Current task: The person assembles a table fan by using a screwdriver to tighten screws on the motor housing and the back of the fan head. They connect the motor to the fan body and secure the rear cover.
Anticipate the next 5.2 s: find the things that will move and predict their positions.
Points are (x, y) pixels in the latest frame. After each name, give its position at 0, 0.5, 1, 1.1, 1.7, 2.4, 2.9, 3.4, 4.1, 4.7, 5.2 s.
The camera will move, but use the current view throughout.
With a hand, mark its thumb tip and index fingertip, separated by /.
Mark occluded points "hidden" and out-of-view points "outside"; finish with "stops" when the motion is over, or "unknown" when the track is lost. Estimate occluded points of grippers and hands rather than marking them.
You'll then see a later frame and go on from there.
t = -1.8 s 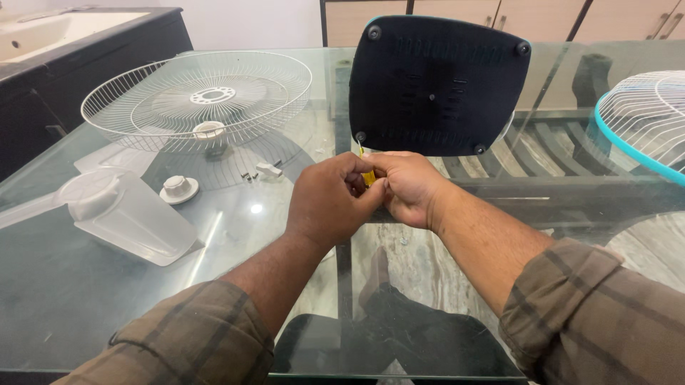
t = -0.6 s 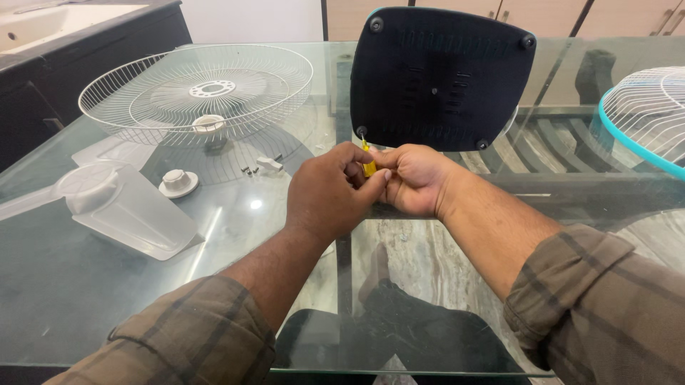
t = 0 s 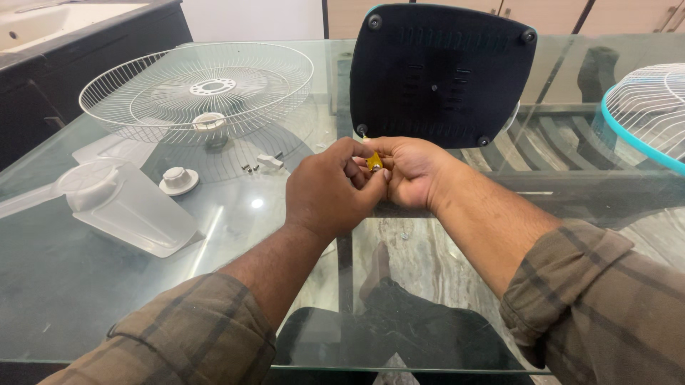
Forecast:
left hand: (381, 177)/(367, 163) (390, 173)/(364, 177) (388, 170)/(359, 170) (388, 170)/(358, 170) (389, 170)/(357, 175) (388, 170)/(358, 176) (389, 171)/(357, 172) (389, 175)/(364, 157) (379, 170)/(363, 148) (389, 176)/(372, 161) (390, 177)/(371, 156)

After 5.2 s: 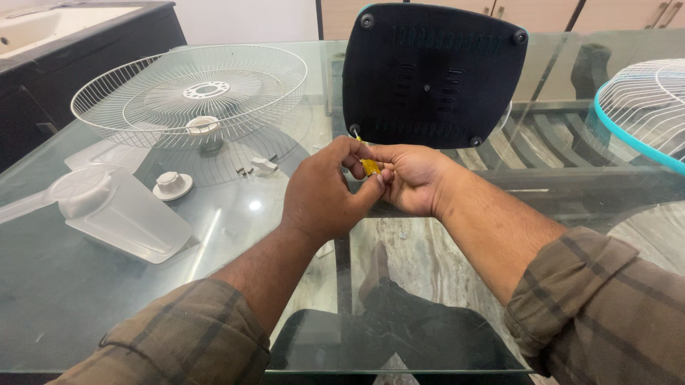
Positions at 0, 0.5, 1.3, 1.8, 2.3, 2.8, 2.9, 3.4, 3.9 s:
yellow-handled screwdriver: (367, 164) (368, 163) (363, 161) (364, 159) (360, 151) (352, 148) (352, 145) (352, 150) (358, 155)
left hand: (384, 178)/(365, 157) (384, 176)/(365, 156) (376, 172)/(363, 154) (376, 170)/(360, 149) (376, 166)/(355, 160) (369, 154)/(341, 165) (368, 154)/(339, 168) (371, 158)/(350, 184) (376, 168)/(345, 179)
right hand: (369, 142)/(356, 156) (367, 141)/(356, 153) (368, 143)/(353, 153) (367, 140)/(354, 151) (362, 133)/(354, 150) (363, 139)/(350, 155) (362, 143)/(349, 156) (356, 140)/(347, 153) (354, 142)/(355, 156)

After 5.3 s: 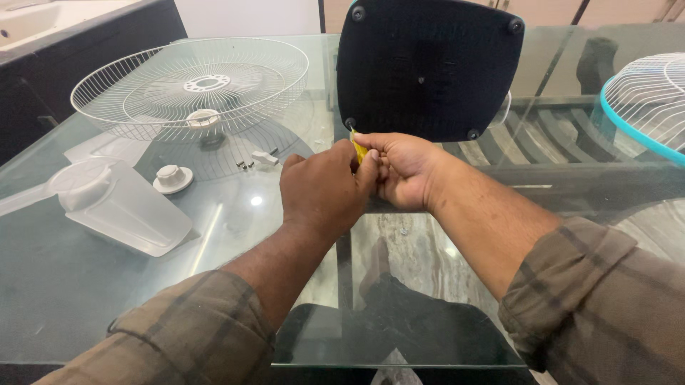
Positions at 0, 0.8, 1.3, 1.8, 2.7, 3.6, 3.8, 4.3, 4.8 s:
left hand: (375, 156)/(354, 174) (378, 169)/(354, 175) (368, 154)/(356, 187) (379, 171)/(353, 176) (376, 169)/(351, 169) (365, 151)/(351, 183) (366, 152)/(352, 183) (371, 159)/(354, 179) (374, 162)/(358, 179)
right hand: (359, 130)/(357, 148) (363, 136)/(352, 153) (370, 145)/(360, 153) (372, 144)/(358, 158) (355, 138)/(344, 152) (366, 132)/(357, 150) (359, 134)/(352, 149) (362, 134)/(351, 152) (366, 144)/(356, 160)

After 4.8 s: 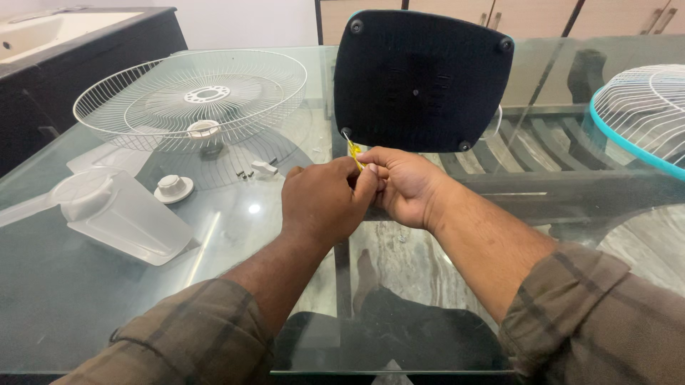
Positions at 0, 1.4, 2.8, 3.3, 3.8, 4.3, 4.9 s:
yellow-handled screwdriver: (355, 154) (494, 127) (488, 134) (487, 132) (487, 129) (490, 131) (490, 135)
small black rubber foot with screw: (346, 133) (346, 133) (344, 138) hidden hidden hidden (265, 181)
left hand: (372, 172)/(357, 189) (349, 150)/(324, 134) (337, 121)/(336, 151) (340, 137)/(336, 149) (340, 141)/(338, 139) (258, 168)/(256, 173) (257, 174)/(255, 177)
right hand: (365, 154)/(354, 170) (477, 152)/(491, 150) (470, 157)/(486, 154) stops

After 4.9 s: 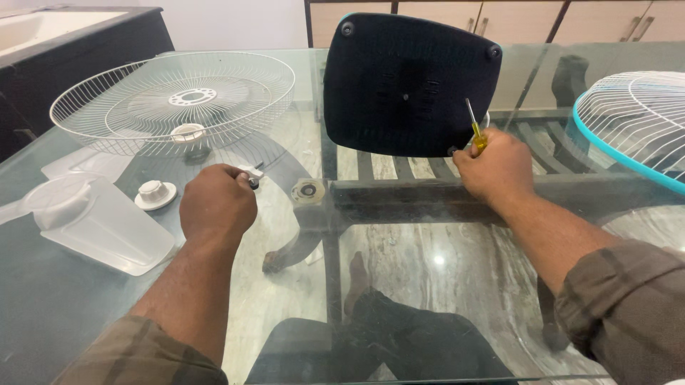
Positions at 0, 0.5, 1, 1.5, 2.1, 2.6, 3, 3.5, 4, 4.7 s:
yellow-handled screwdriver: (477, 135) (473, 134) (452, 148) (438, 162) (434, 160) (437, 159) (435, 170) (438, 173) (438, 181) (444, 181)
left hand: (246, 176)/(244, 179) (255, 165)/(250, 161) (283, 169)/(279, 164) (326, 201)/(320, 198) (400, 211)/(392, 196) (424, 196)/(418, 178) (429, 202)/(423, 180) (430, 199)/(422, 188) (438, 206)/(424, 193) (442, 209)/(436, 186)
right hand: (460, 152)/(474, 157) (452, 149)/(477, 148) (447, 160)/(460, 149) (432, 175)/(445, 165) (441, 172)/(433, 147) (433, 171)/(426, 153) (437, 168)/(430, 149) (442, 159)/(454, 160) (440, 166)/(434, 177) (449, 168)/(439, 179)

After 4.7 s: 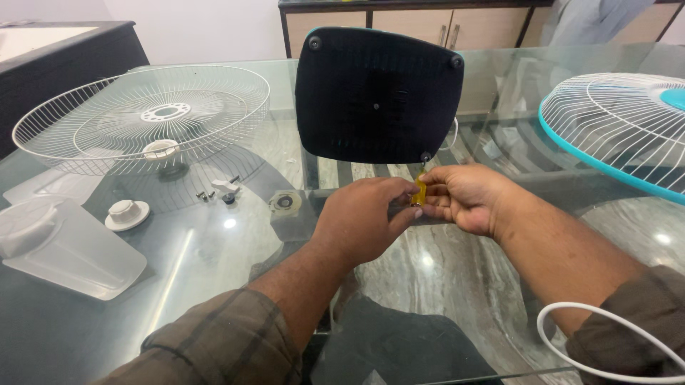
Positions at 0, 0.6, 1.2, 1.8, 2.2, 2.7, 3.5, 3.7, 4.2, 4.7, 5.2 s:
yellow-handled screwdriver: (421, 186) (424, 187) (423, 188) (425, 188) (427, 184) (429, 186) (427, 182) (427, 182) (430, 180) (431, 174) (427, 180)
left hand: (419, 214)/(413, 192) (429, 204)/(412, 198) (429, 205)/(424, 184) (428, 203)/(423, 189) (427, 201)/(419, 189) (429, 203)/(418, 188) (426, 197)/(420, 184) (429, 197)/(421, 185) (430, 195)/(423, 183) (440, 185)/(425, 191) (447, 189)/(435, 212)
right hand: (425, 173)/(417, 184) (421, 170)/(411, 183) (414, 164)/(415, 181) (414, 163)/(415, 181) (423, 169)/(417, 180) (425, 170)/(417, 181) (423, 165)/(417, 179) (423, 167)/(415, 181) (425, 167)/(416, 179) (425, 167)/(421, 181) (421, 173)/(426, 184)

